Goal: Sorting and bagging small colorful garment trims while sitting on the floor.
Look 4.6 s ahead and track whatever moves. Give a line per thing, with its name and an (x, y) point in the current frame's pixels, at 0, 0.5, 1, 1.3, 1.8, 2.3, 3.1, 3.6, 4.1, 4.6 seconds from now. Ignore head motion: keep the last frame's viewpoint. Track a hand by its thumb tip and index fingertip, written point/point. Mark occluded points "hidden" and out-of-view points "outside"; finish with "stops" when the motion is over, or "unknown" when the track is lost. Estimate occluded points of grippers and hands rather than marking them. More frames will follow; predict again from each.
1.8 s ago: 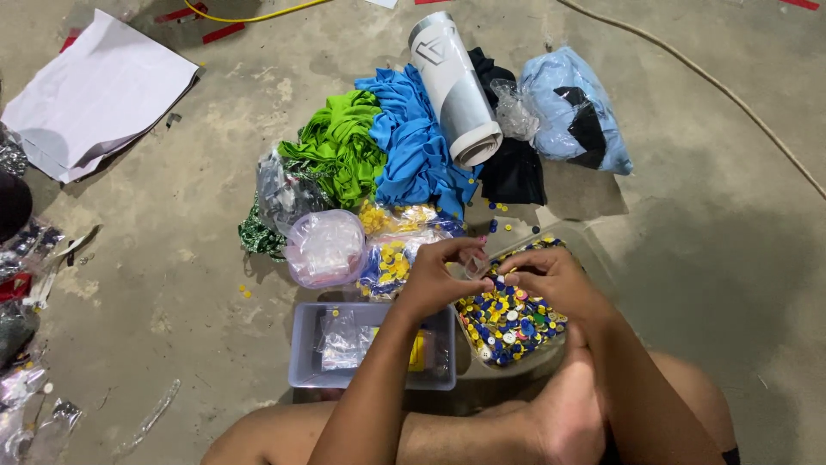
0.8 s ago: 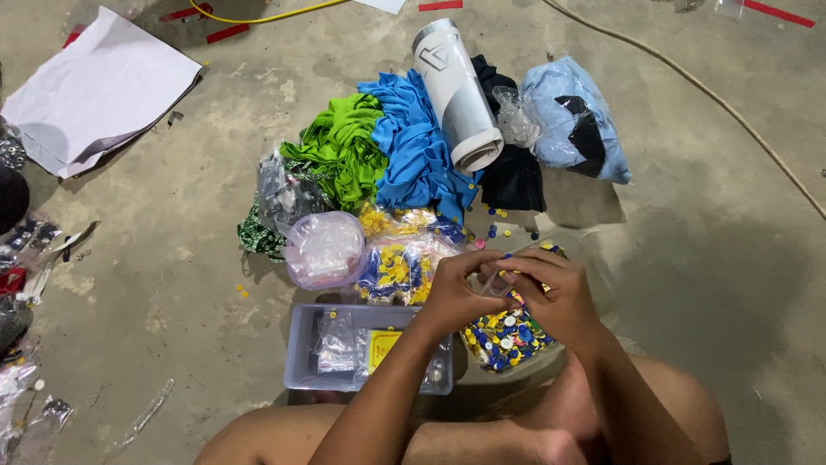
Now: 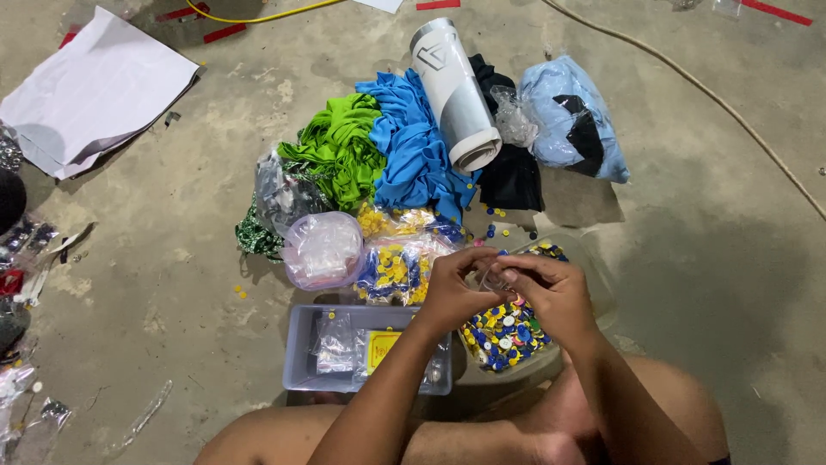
small clear plastic zip bag: (487, 278) (486, 278) (460, 258) (455, 256) (453, 256) (454, 257) (478, 271) (458, 258) (449, 253) (449, 254)
left hand: (511, 295)/(503, 257) (509, 297)/(502, 254) (490, 275)/(470, 234) (483, 265)/(463, 227) (483, 265)/(463, 227) (481, 266)/(465, 230) (499, 291)/(492, 248) (488, 270)/(468, 226) (477, 257)/(453, 220) (477, 257)/(455, 221)
right hand: (504, 274)/(497, 260) (518, 282)/(510, 275) (528, 293)/(524, 285) (470, 332)/(470, 323) (470, 341)/(475, 331) (469, 325)/(466, 318) (492, 265)/(491, 250) (493, 273)/(490, 272) (473, 297)/(469, 294) (470, 295)/(475, 300)

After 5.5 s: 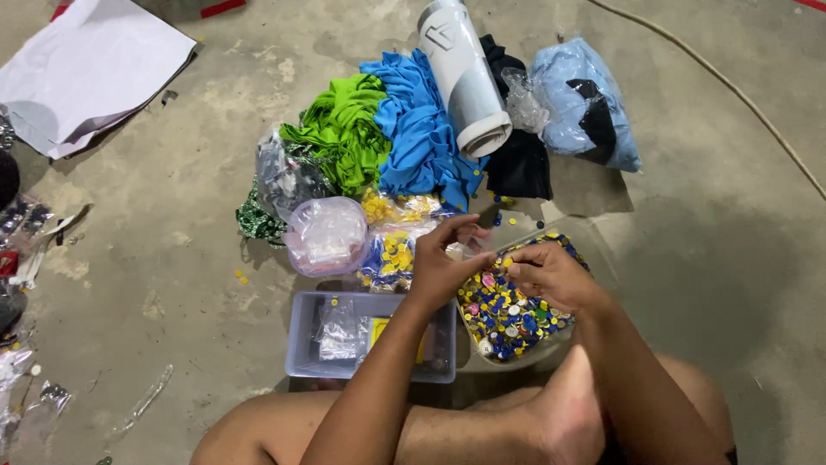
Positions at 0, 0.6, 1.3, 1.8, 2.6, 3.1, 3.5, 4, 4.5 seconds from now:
small clear plastic zip bag: (465, 247) (491, 264) (495, 268) (492, 267) (440, 235) (441, 238) (449, 242) (469, 253) (487, 267)
left hand: (497, 258)/(479, 216) (515, 284)/(512, 237) (520, 290)/(516, 243) (519, 286)/(515, 242) (469, 234)/(442, 198) (471, 237)/(447, 202) (481, 248)/(461, 208) (495, 274)/(487, 226) (504, 283)/(506, 239)
right hand: (508, 268)/(499, 268) (526, 263)/(516, 264) (528, 272)/(517, 272) (518, 270)/(500, 267) (470, 299)/(466, 290) (487, 288)/(478, 284) (509, 277)/(501, 268) (522, 259)/(514, 250) (516, 264)/(501, 256)

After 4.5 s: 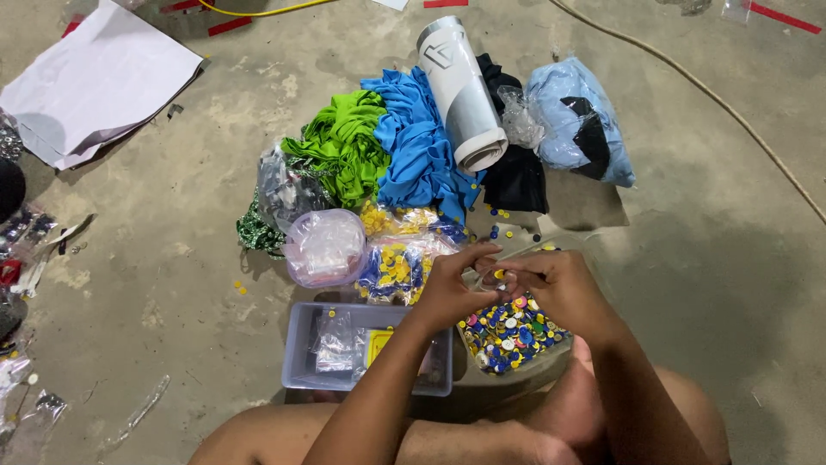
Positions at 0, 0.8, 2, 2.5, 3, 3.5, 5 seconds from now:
small clear plastic zip bag: (483, 276) (446, 252) (452, 253) (454, 255) (454, 256) (454, 257) (476, 274)
left hand: (500, 293)/(501, 250) (476, 259)/(454, 217) (482, 263)/(465, 222) (483, 266)/(470, 227) (484, 264)/(470, 227) (483, 264)/(470, 228) (502, 277)/(501, 243)
right hand: (512, 274)/(497, 266) (531, 283)/(537, 264) (483, 322)/(470, 302) (526, 294)/(527, 308) (501, 298)/(493, 279) (496, 299)/(496, 296) (498, 281)/(489, 280)

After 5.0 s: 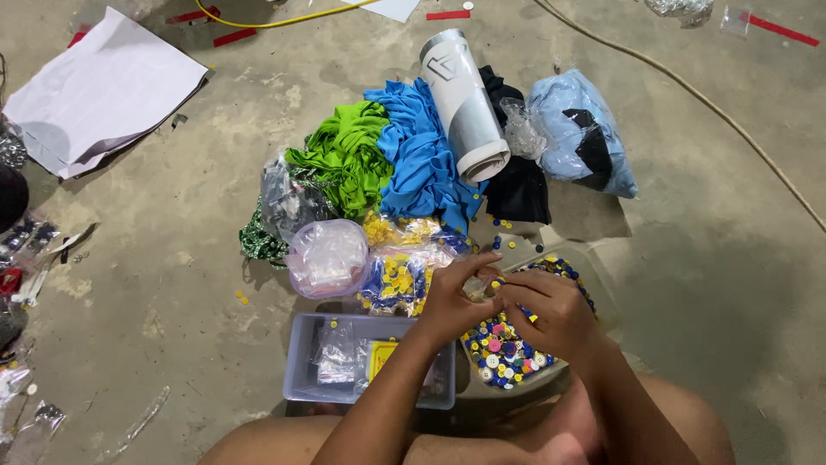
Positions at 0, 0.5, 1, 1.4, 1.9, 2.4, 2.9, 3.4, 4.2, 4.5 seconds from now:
small clear plastic zip bag: (480, 287) (486, 289) (472, 277) (469, 276) (469, 276) (469, 274) (468, 274) (467, 275) (490, 290) (492, 293)
left hand: (506, 290)/(505, 256) (508, 298)/(508, 261) (502, 293)/(491, 250) (496, 292)/(486, 248) (496, 290)/(487, 247) (495, 289)/(487, 248) (494, 289)/(485, 247) (494, 288)/(485, 246) (515, 307)/(510, 265) (515, 309)/(514, 267)
right hand: (502, 294)/(493, 293) (505, 289)/(512, 295) (534, 280)/(525, 268) (537, 305)/(533, 297) (526, 298)/(530, 296) (503, 306)/(504, 307) (502, 311)/(508, 310) (501, 308)/(514, 312) (516, 297)/(510, 287) (526, 296)/(514, 289)

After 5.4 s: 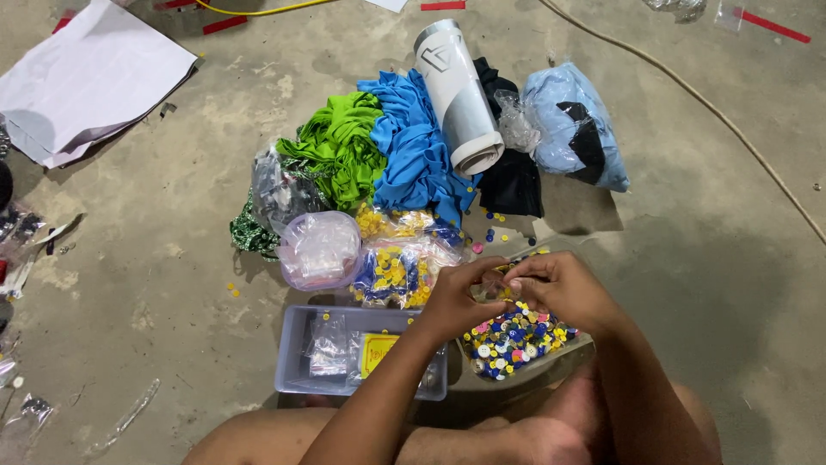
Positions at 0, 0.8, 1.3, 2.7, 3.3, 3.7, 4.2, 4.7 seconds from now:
small clear plastic zip bag: (488, 288) (452, 261) (454, 260) (474, 279) (454, 262) (455, 262) (454, 263) (464, 268)
left hand: (505, 303)/(509, 263) (481, 269)/(456, 223) (484, 269)/(458, 224) (500, 289)/(492, 249) (483, 273)/(462, 229) (484, 273)/(465, 229) (481, 272)/(462, 228) (492, 286)/(480, 237)
right hand: (512, 281)/(504, 278) (530, 293)/(543, 283) (523, 300)/(528, 291) (488, 282)/(483, 270) (499, 304)/(498, 301) (491, 300)/(495, 295) (501, 294)/(497, 291) (498, 260)/(495, 256)

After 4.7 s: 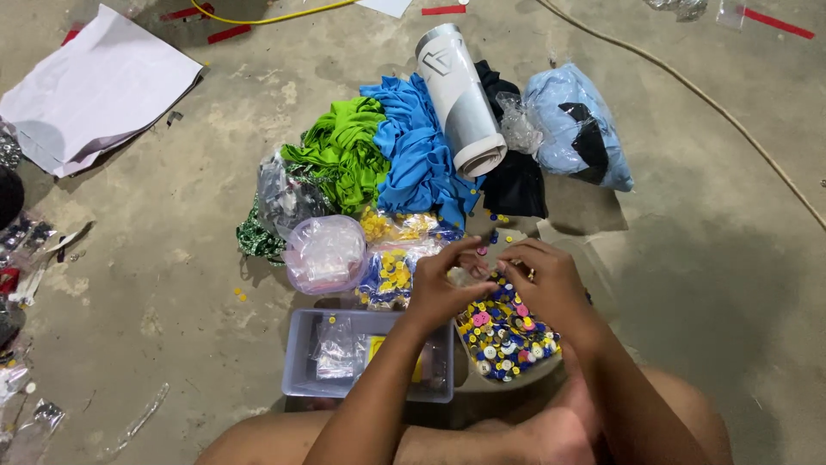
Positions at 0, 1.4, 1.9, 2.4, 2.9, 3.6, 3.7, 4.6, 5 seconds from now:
small yellow button: hidden (525, 271) (501, 282) hidden hidden hidden hidden hidden hidden
left hand: (496, 288)/(483, 239) (498, 294)/(482, 243) (501, 293)/(492, 249) (503, 295)/(493, 249) (504, 296)/(497, 252) (492, 282)/(470, 233) (492, 282)/(471, 234) (487, 274)/(462, 229) (486, 274)/(462, 229)
right hand: (502, 262)/(498, 258) (517, 281)/(513, 269) (496, 284)/(490, 269) (493, 286)/(488, 272) (492, 292)/(491, 278) (532, 289)/(537, 266) (518, 300)/(523, 273) (528, 279)/(522, 263) (531, 302)/(527, 295)

